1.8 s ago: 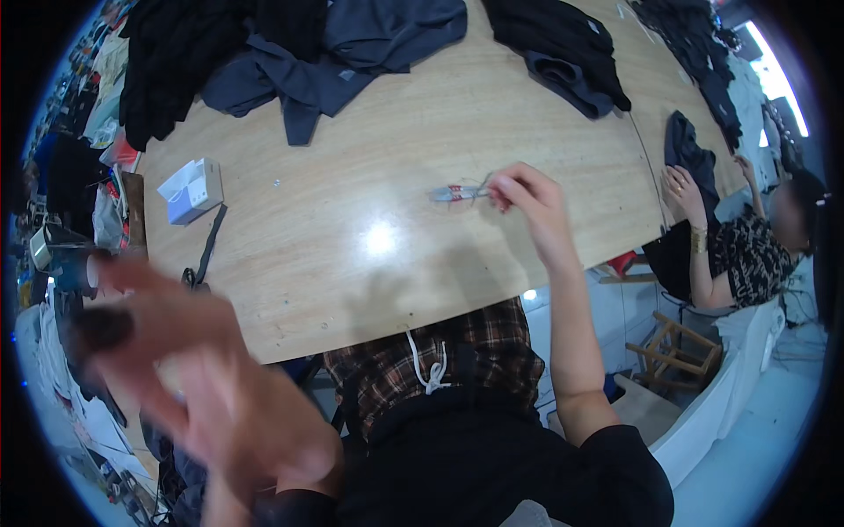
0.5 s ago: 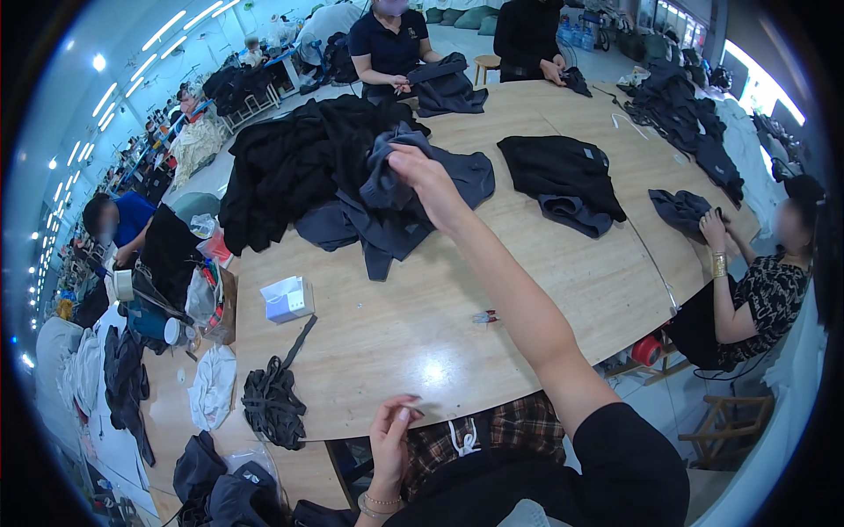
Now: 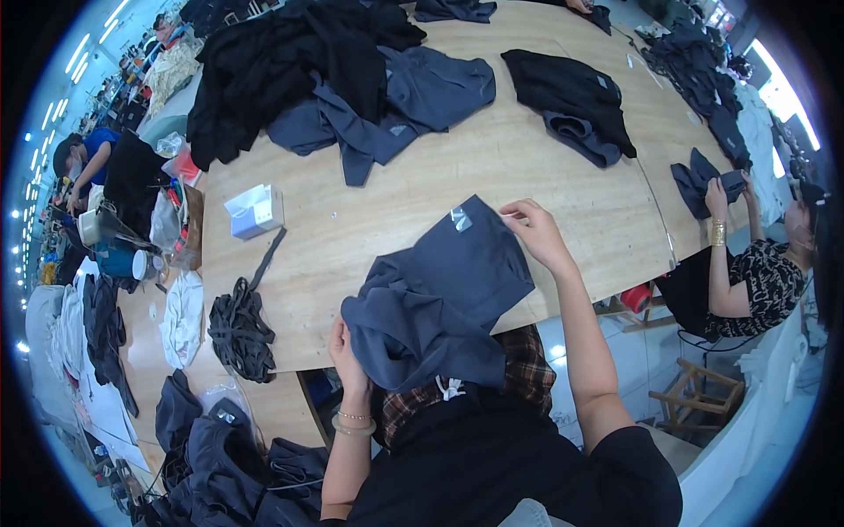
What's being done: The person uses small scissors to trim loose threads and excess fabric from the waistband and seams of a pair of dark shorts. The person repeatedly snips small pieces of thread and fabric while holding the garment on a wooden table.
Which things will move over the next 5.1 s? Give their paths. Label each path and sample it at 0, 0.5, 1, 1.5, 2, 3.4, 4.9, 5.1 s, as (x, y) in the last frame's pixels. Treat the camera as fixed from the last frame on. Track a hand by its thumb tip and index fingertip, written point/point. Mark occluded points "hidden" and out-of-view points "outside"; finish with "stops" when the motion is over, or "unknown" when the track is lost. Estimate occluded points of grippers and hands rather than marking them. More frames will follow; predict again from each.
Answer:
red-handled thread snips: (496, 231) (509, 234) (544, 241) (430, 280) (524, 199) hidden (503, 276) (486, 271)
dark blue-gray shorts: (435, 300) (441, 308) (373, 275) (392, 274) (413, 282) (603, 298) (463, 282) (462, 279)
left hand: (358, 321)/(355, 308) (380, 322)/(390, 326) (323, 289)/(326, 273) (368, 283)/(369, 263) (310, 242)/(302, 241) (445, 173)/(497, 150) (401, 264)/(393, 266) (411, 268)/(411, 269)
right hand: (506, 221)/(502, 214) (507, 238)/(515, 227) (544, 253)/(537, 237) (423, 288)/(419, 282) (498, 211)/(505, 210) (555, 355)/(474, 335) (485, 275)/(476, 277) (486, 276)/(481, 277)

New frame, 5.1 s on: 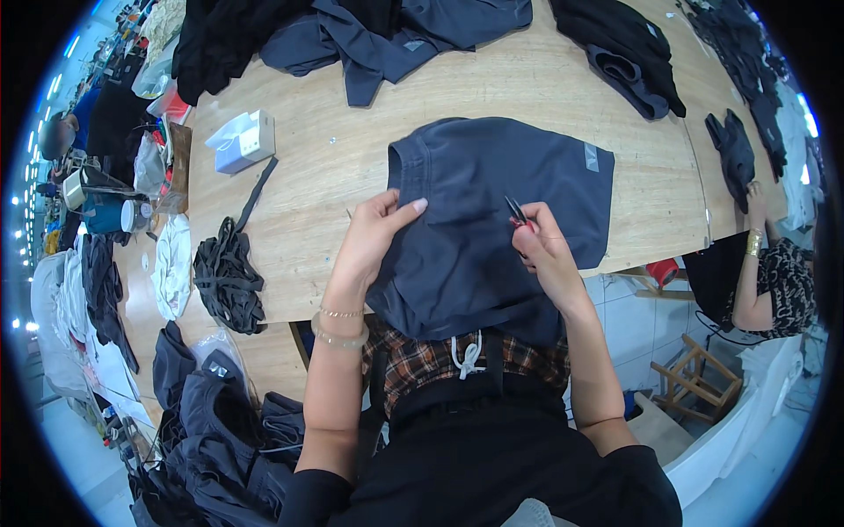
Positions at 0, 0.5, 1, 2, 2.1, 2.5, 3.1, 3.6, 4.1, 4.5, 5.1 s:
red-handled thread snips: (520, 219) (502, 224) (489, 227) (492, 225) (489, 227) (737, 461) (709, 501) (702, 488) (532, 217) (441, 295) (722, 262)
dark blue-gray shorts: (485, 224) (482, 211) (477, 209) (483, 206) (482, 207) (499, 227) (497, 231) (497, 233) (481, 219) (488, 231) (546, 267)
left hand: (424, 205)/(424, 207) (438, 233)/(441, 220) (441, 231)/(446, 219) (441, 230)/(447, 217) (442, 232)/(447, 216) (428, 243)/(429, 217) (436, 246)/(438, 224) (437, 245)/(438, 224) (476, 280)/(481, 242) (344, 227)/(365, 204) (362, 319)/(326, 297)
right hand: (517, 224)/(509, 224) (489, 237)/(510, 218) (476, 238)/(496, 219) (476, 234)/(497, 219) (480, 236)/(498, 217) (770, 442)/(773, 427) unknown

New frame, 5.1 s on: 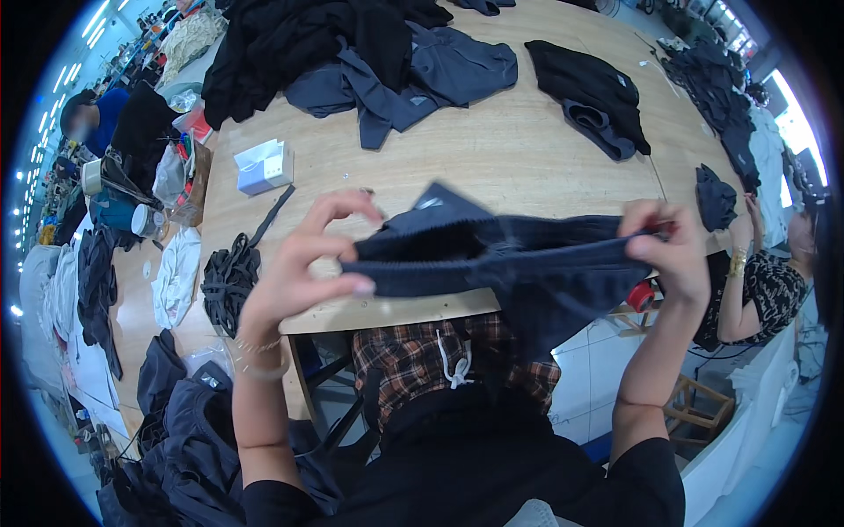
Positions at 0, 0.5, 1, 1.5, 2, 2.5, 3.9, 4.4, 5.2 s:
red-handled thread snips: (658, 232) (502, 193) (490, 238) (489, 234) (495, 253) (483, 260) (483, 254) (492, 247) (490, 239)
dark blue-gray shorts: (521, 263) (451, 277) (451, 276) (449, 280) (458, 274) (458, 278) (461, 276) stops
left hand: (374, 297)/(343, 281) (384, 263)/(370, 254) (401, 250)/(397, 233) (426, 258)/(423, 222) (443, 271)/(435, 212) (445, 275)/(440, 215) (454, 270)/(442, 209) (453, 264)/(439, 210) (454, 257)/(435, 204)
right hand: (618, 254)/(619, 246) (490, 198)/(482, 201) (474, 239)/(464, 245) (476, 233)/(467, 241) (485, 262)/(501, 255) (475, 270)/(493, 261) (474, 271)/(495, 246) (476, 260)/(502, 239) (468, 249)/(493, 236)

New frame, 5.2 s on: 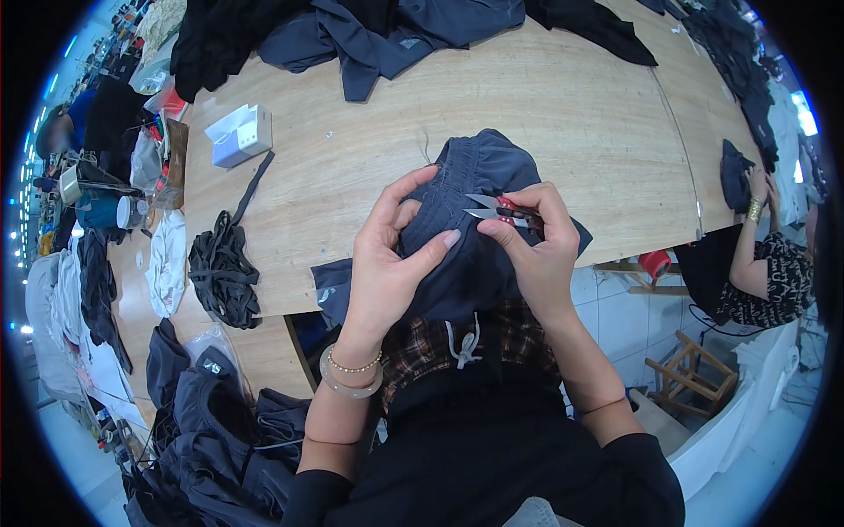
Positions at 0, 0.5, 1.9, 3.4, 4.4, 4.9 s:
red-handled thread snips: (502, 211) (497, 218) (508, 211) (520, 207) (493, 227) (498, 226)
left hand: (458, 236)/(433, 169) (452, 232)/(431, 173) (451, 239)/(426, 171) (454, 243)/(430, 173) (453, 261)/(428, 175) (455, 264)/(431, 177)
right hand: (475, 224)/(506, 206) (471, 232)/(505, 214) (488, 230)/(518, 199) (485, 217)/(497, 199) (489, 247)/(498, 212) (492, 247)/(503, 215)

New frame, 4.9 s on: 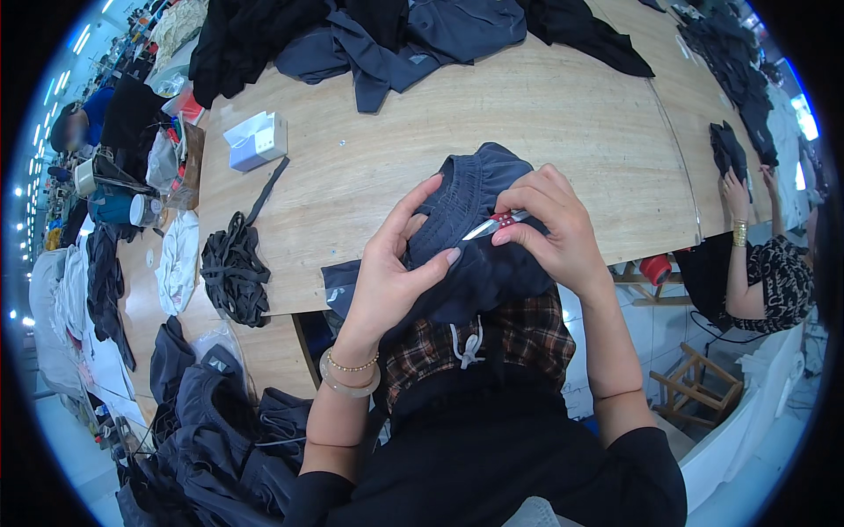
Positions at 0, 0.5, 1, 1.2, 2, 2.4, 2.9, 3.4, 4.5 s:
red-handled thread snips: (497, 223) (533, 197) (510, 227) (596, 196) (512, 193) (489, 224) (489, 225) (487, 228) (469, 214)
dark blue-gray shorts: (475, 253) (477, 245) (470, 245) (475, 247) (468, 246) (466, 254) (467, 254) (467, 249) (459, 247)
left hand: (458, 257)/(437, 178) (454, 255)/(423, 171) (452, 259)/(436, 195) (450, 259)/(430, 197) (456, 254)/(430, 190) (455, 257)/(436, 194) (456, 255)/(436, 192) (456, 254)/(440, 206) (418, 218)/(416, 215)
right hand: (492, 242)/(502, 212) (508, 216)/(511, 191) (481, 213)/(485, 217) (557, 180)/(552, 195) (498, 208)/(507, 194) (481, 242)/(493, 210) (479, 240)/(485, 217) (467, 247)/(467, 213) (463, 225)/(482, 211)

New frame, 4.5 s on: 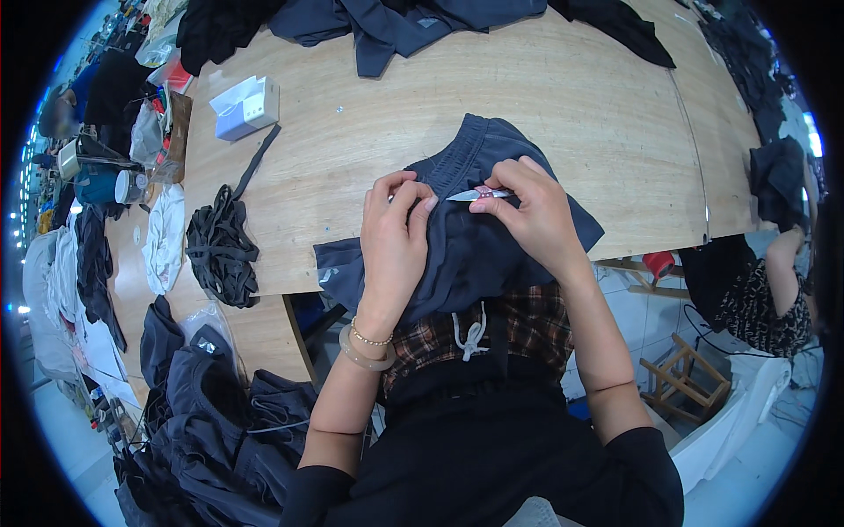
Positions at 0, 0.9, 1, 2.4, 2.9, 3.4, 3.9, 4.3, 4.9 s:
red-handled thread snips: (481, 195) (479, 201) (478, 201) (484, 195) (474, 205) (472, 206) (503, 180) (578, 125) (565, 135)
left hand: (424, 196)/(422, 193) (426, 189)/(428, 189) (426, 190)/(428, 189) (437, 206)/(436, 200) (434, 198)/(436, 199) (438, 199)/(441, 199) (439, 210)/(419, 173) (429, 215)/(416, 175) (434, 210)/(428, 174)
right hand: (474, 206)/(496, 193) (474, 215)/(495, 195) (473, 216)/(494, 196) (475, 209)/(499, 193) (471, 220)/(492, 199) (466, 224)/(488, 202) (458, 196)/(472, 169) (540, 118)/(534, 131) (525, 134)/(531, 151)

